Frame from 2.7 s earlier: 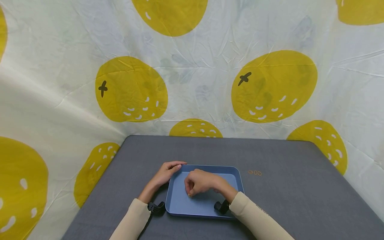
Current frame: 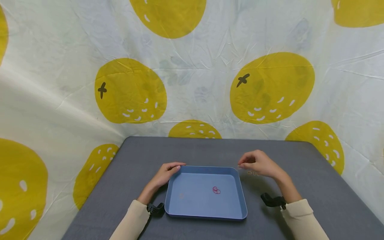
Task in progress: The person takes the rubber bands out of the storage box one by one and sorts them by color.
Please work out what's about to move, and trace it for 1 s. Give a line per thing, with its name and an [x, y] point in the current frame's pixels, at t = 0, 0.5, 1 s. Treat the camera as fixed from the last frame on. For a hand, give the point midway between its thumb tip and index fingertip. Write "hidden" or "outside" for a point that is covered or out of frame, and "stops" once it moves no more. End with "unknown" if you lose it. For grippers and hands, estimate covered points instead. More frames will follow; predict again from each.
yellow rubber band: [239, 169] [248, 170] [255, 171]
right hand: [244, 167] [253, 168] [261, 169]

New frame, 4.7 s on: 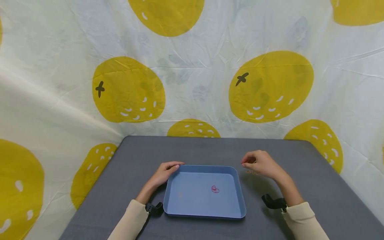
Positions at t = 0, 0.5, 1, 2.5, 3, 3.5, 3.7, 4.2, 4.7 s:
yellow rubber band: [181, 195] [181, 195] [181, 195] [181, 195] [181, 195] [180, 196] [181, 196] [183, 193] [186, 188]
right hand: [246, 166] [224, 174] [198, 183] [183, 195] [183, 196] [183, 198] [184, 197] [187, 193] [189, 187]

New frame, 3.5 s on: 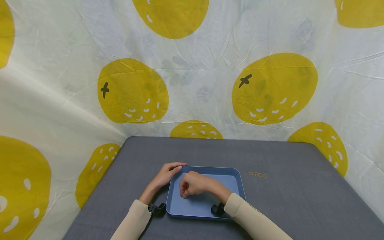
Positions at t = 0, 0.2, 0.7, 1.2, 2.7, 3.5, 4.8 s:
yellow rubber band: [183, 197] [184, 196] [186, 194] [189, 189] [205, 177] [220, 171] [253, 168]
right hand: [186, 199] [186, 198] [189, 194] [191, 188] [209, 176] [225, 170] [260, 166]

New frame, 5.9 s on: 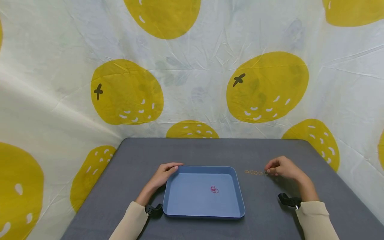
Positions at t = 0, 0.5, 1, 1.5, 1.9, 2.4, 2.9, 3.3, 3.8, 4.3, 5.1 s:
right hand: [272, 173] [271, 174] [270, 173] [270, 172] [270, 172] [270, 170] [265, 164] [257, 162] [242, 163] [228, 167] [212, 180]

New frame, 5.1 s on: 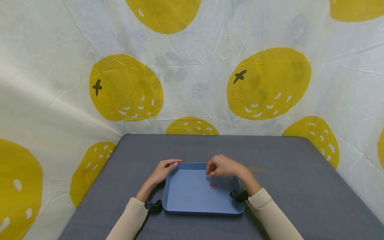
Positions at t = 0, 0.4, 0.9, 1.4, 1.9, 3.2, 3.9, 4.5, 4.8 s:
red rubber band: [212, 184] [212, 184] [212, 184] [213, 184] [213, 185] [213, 185] [212, 181] [210, 178] [209, 175]
right hand: [212, 177] [213, 180] [217, 183] [217, 184] [217, 185] [218, 184] [215, 181] [215, 177] [213, 174]

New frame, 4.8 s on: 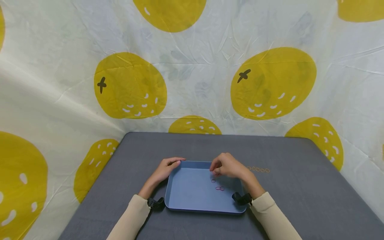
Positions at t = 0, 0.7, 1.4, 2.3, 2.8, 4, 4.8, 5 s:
red rubber band: [212, 173] [211, 167] [210, 166] [225, 163] [240, 164] [249, 173] [250, 177] [250, 177]
right hand: [216, 173] [215, 166] [214, 166] [230, 162] [246, 163] [254, 172] [254, 177] [254, 177]

